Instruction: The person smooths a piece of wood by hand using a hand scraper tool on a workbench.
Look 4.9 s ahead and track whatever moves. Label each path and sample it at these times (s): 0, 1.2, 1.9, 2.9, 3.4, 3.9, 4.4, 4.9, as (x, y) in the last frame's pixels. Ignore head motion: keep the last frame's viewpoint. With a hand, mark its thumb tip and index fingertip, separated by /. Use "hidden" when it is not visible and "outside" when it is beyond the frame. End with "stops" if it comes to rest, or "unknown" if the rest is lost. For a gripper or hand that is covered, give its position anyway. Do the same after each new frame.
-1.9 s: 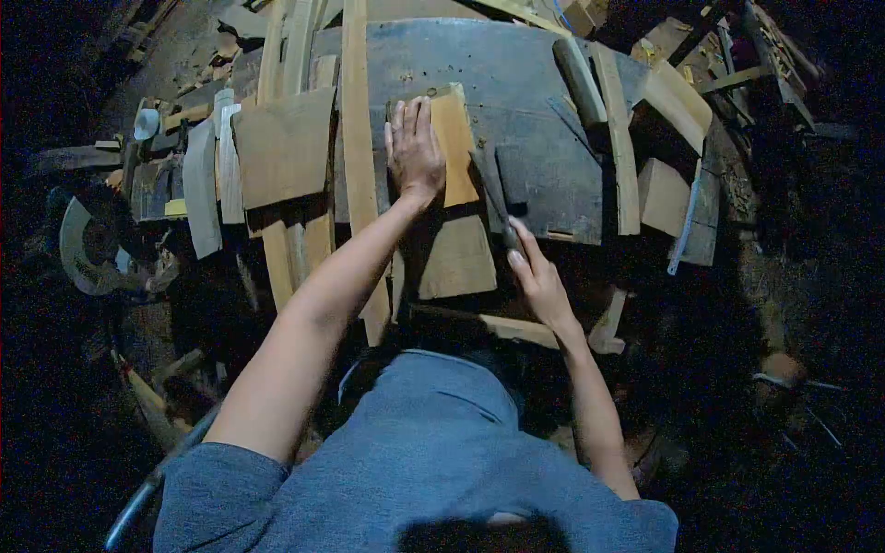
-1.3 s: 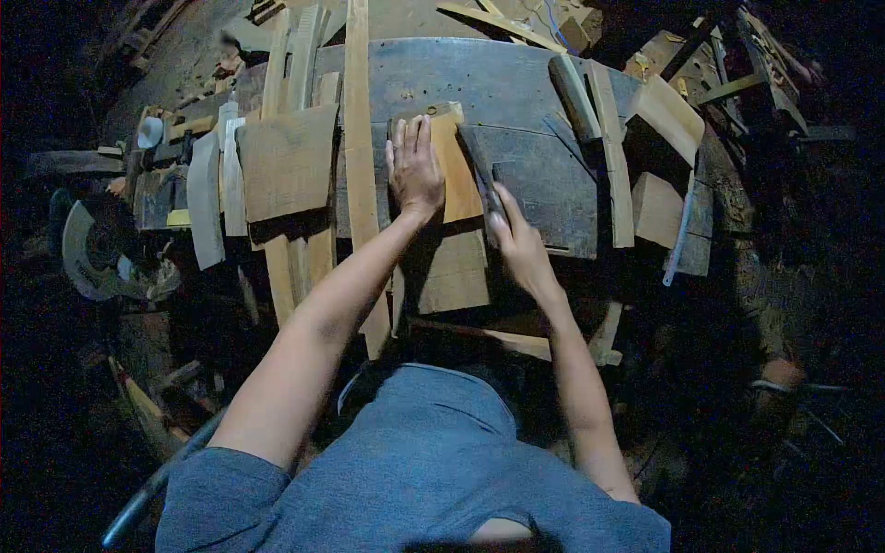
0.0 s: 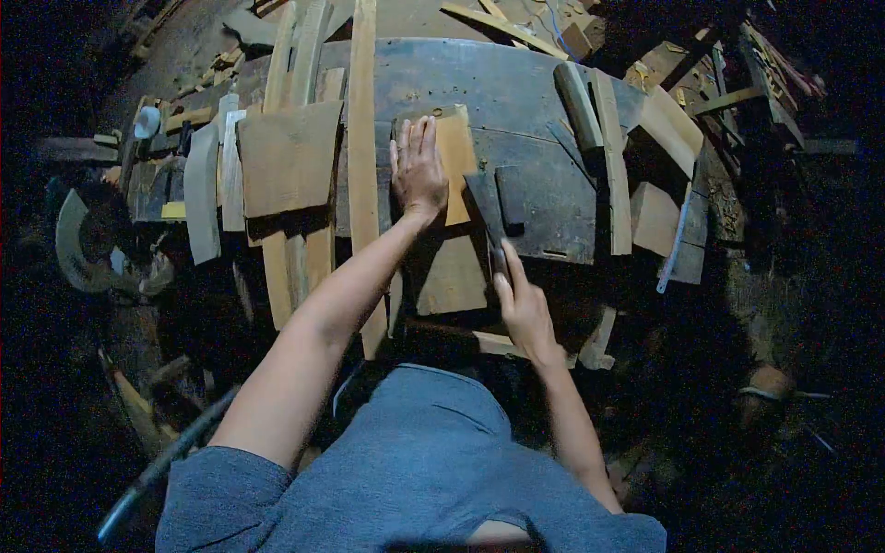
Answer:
small light wooden board: (449, 170) (453, 170) (471, 225) (482, 381) (491, 398) (458, 404) (442, 407) (453, 394)
hand scraper with wooden handle: (492, 225) (532, 179) (522, 233) stops
left hand: (433, 148)/(430, 119) (433, 145)/(429, 118) (396, 176)/(405, 152) (380, 307)/(412, 273) (417, 355)/(425, 295) (382, 382)/(393, 324) (393, 417)/(417, 369) (409, 380)/(403, 325)
right hand: (497, 268)/(507, 232) (526, 207)/(543, 178) (501, 246)/(519, 228) (586, 395)/(610, 373) (582, 407)/(632, 380) (559, 419)/(592, 397) (525, 424)/(528, 400) (521, 417)/(533, 388)

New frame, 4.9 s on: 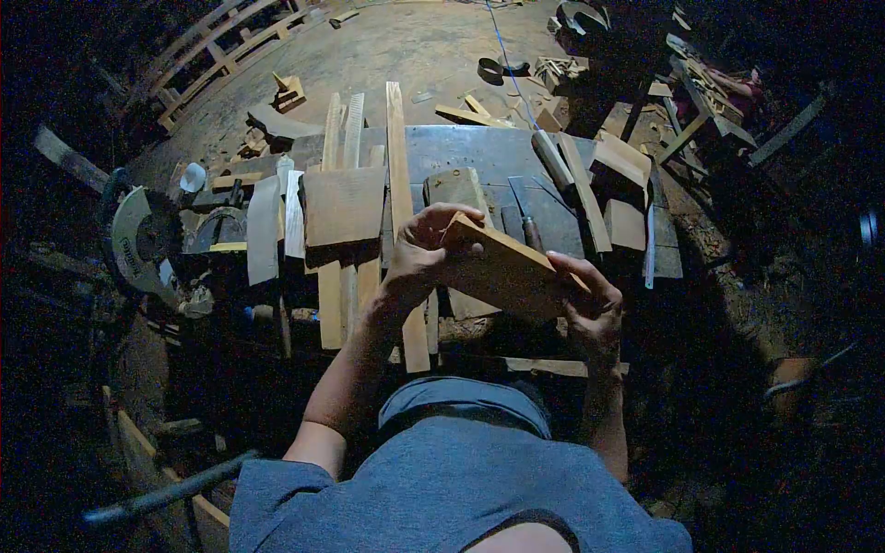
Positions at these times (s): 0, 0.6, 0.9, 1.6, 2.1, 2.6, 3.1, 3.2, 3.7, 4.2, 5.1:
small light wooden board: (505, 268) (503, 269) (521, 268) (511, 268) (494, 260) (463, 265) (471, 263) (471, 254) (476, 236) (493, 244) (480, 236)
left hand: (477, 254)/(473, 213) (469, 222)/(484, 201) (464, 212)/(491, 214) (449, 225)/(474, 222) (429, 233)/(445, 216) (414, 202)/(443, 200) (438, 209)/(449, 181) (443, 217)/(437, 177) (492, 241)/(461, 210) (481, 216)/(454, 201) (446, 206)/(439, 197)
right hand: (554, 296)/(553, 255) (542, 282)/(566, 231) (574, 263)/(585, 226) (574, 270)/(578, 243) (567, 300)/(571, 250) (492, 318)/(483, 298) (476, 316)/(499, 259) (484, 308)/(498, 261) (490, 290)/(492, 262) (532, 270)/(503, 270) (520, 256)/(517, 240)

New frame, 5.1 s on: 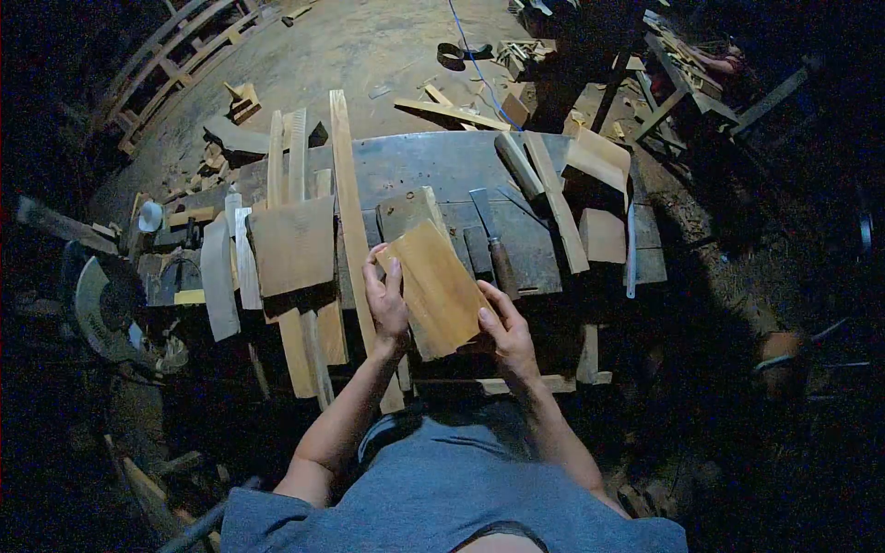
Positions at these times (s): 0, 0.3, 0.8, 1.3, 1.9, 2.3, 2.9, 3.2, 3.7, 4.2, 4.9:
small light wooden board: (436, 288) (437, 271) (417, 256) (424, 243) (422, 257) (425, 264) (420, 263) (416, 261) (426, 259) stops
hand scraper with wooden handle: (494, 239) (494, 239) (494, 239) (494, 236) (473, 265) (444, 285) (432, 262) (427, 269) (442, 277) (440, 243) (438, 247)
left hand: (394, 258)/(386, 244) (397, 256)/(378, 240) (425, 262)/(400, 225) (436, 266)/(415, 222) (434, 285)/(409, 239) (437, 298)/(411, 249) (431, 299)/(406, 251) (430, 297)/(404, 252) (439, 294)/(412, 247) stops
right hand: (482, 310)/(478, 286) (482, 302)/(483, 281) (453, 310)/(450, 285) (502, 256)/(515, 238) (483, 299)/(486, 265) (454, 324)/(456, 291) (441, 300)/(440, 266) (445, 312)/(439, 279) (454, 312)/(450, 278) (450, 291)/(449, 257) (447, 296)/(448, 261)

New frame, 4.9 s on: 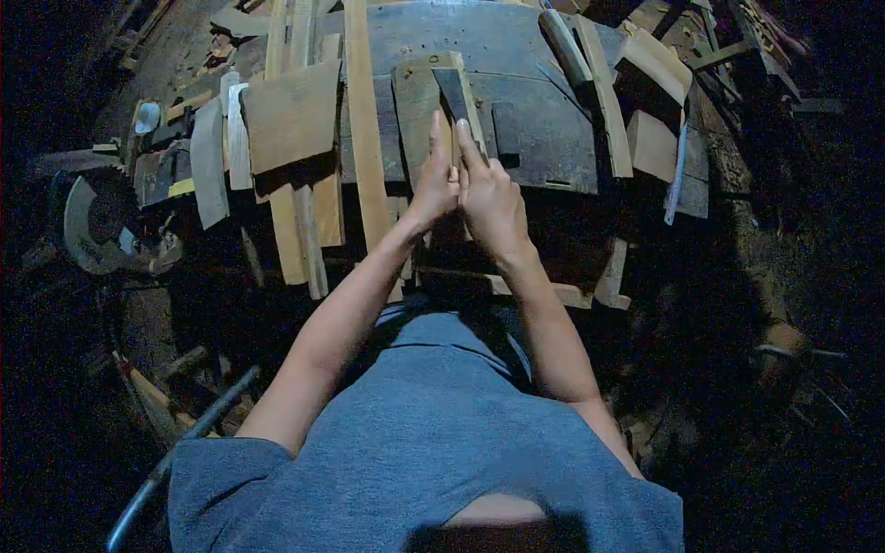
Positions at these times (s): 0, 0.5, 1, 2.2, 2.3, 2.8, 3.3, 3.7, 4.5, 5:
hand scraper with wooden handle: (458, 113) (460, 145) (460, 117) (456, 104) (455, 119) (457, 146) (451, 109) (456, 111) (459, 108) (457, 130)
left hand: (456, 165)/(431, 112) (461, 164)/(429, 111) (459, 166)/(432, 114) (470, 162)/(434, 114) (468, 159)/(433, 113) (468, 161)/(429, 115) (463, 165)/(436, 129) stops
right hand: (463, 173)/(468, 130) (463, 194)/(468, 150) (470, 177)/(467, 132) (471, 169)/(468, 123) (470, 183)/(466, 135) (471, 200)/(467, 153) (463, 174)/(462, 126) (466, 171)/(468, 128) (470, 158)/(468, 125) (469, 173)/(467, 134)

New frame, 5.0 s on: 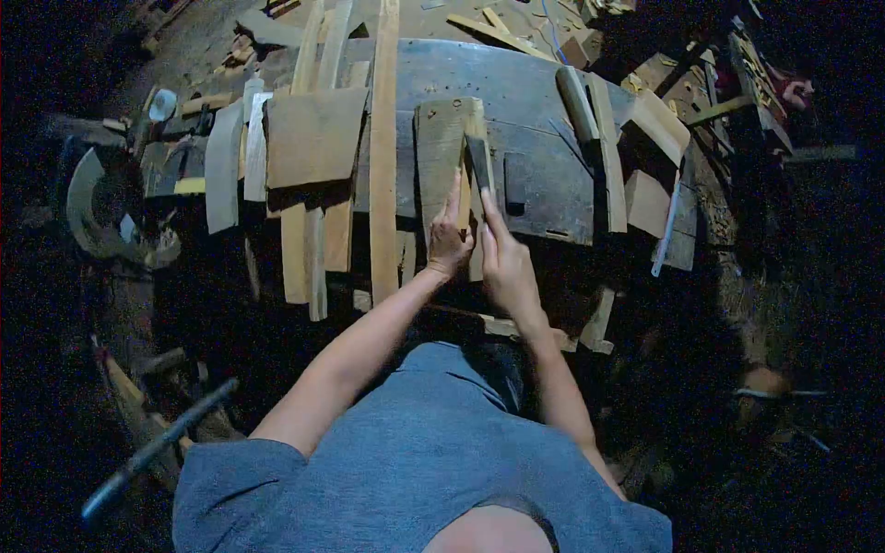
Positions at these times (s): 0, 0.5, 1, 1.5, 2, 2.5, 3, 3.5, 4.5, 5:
small light wooden board: (465, 180) (468, 174) (466, 176) (467, 173) (442, 161) (448, 161) (471, 200) (477, 233) (461, 220) (446, 226)
hand scraper with wooden handle: (483, 180) (475, 187) (477, 148) (481, 126) (456, 194) (464, 161) (546, 180) stops
left hand: (467, 219)/(452, 171) (471, 206)/(454, 172) (477, 205)/(455, 167) (471, 209)/(456, 167) (450, 200)/(446, 175) (455, 197)/(447, 176) (437, 223)/(443, 218) (424, 236)/(435, 225) (444, 218)/(455, 217) (402, 185)/(477, 199)
right hand: (487, 221)/(488, 184) (475, 238)/(478, 194) (478, 204)/(483, 160) (484, 164)/(486, 132) (463, 234)/(467, 198) (463, 203)/(472, 167) (536, 189)/(549, 179) (556, 188)/(529, 182) (521, 251)/(509, 233) (513, 255)/(493, 229)

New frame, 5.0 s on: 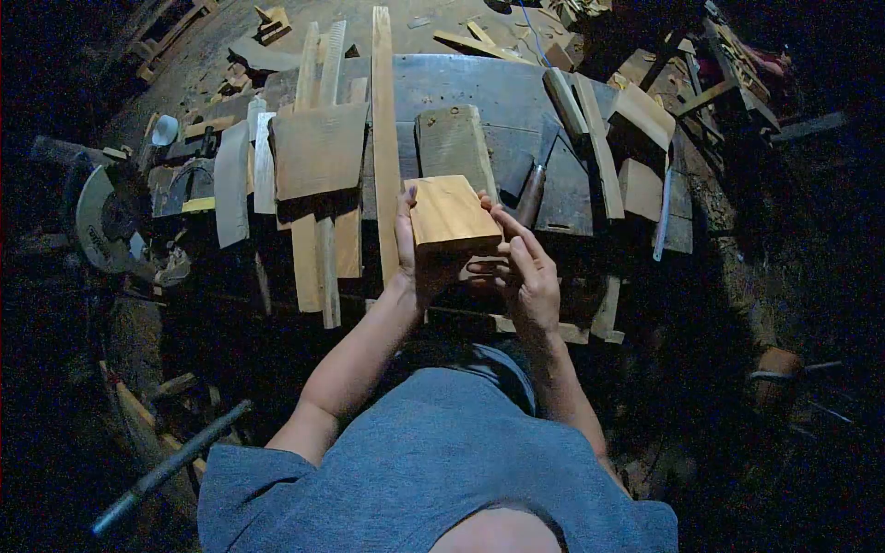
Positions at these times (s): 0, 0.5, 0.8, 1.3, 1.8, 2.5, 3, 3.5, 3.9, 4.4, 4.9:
small light wooden board: (454, 216) (442, 197) (453, 199) (450, 198) (444, 181) (472, 182) (450, 186) (458, 198) (459, 176) (470, 220) (458, 204)
hand scraper with wooden handle: (539, 173) (539, 173) (539, 173) (539, 173) (541, 169) (532, 197) (502, 219) (473, 204) (475, 182) (551, 165) (524, 175)
left hand: (410, 181)/(480, 190) (407, 187)/(461, 198) (434, 187)/(422, 169) (441, 184)/(468, 193) (456, 195)/(446, 172) (486, 194)/(457, 161) (466, 211)/(438, 166) (466, 223)/(447, 175) (466, 212)/(448, 162) (443, 200)/(442, 161) (442, 200)/(455, 207)
right hand: (518, 235)/(497, 215) (486, 251)/(480, 230) (465, 259)/(479, 222) (514, 225)/(498, 212) (523, 199)/(549, 178) (529, 224)/(535, 204) (502, 250)/(515, 218) (482, 255)/(492, 217) (485, 242)/(489, 201) (526, 209)/(548, 188) (491, 226)/(507, 212)

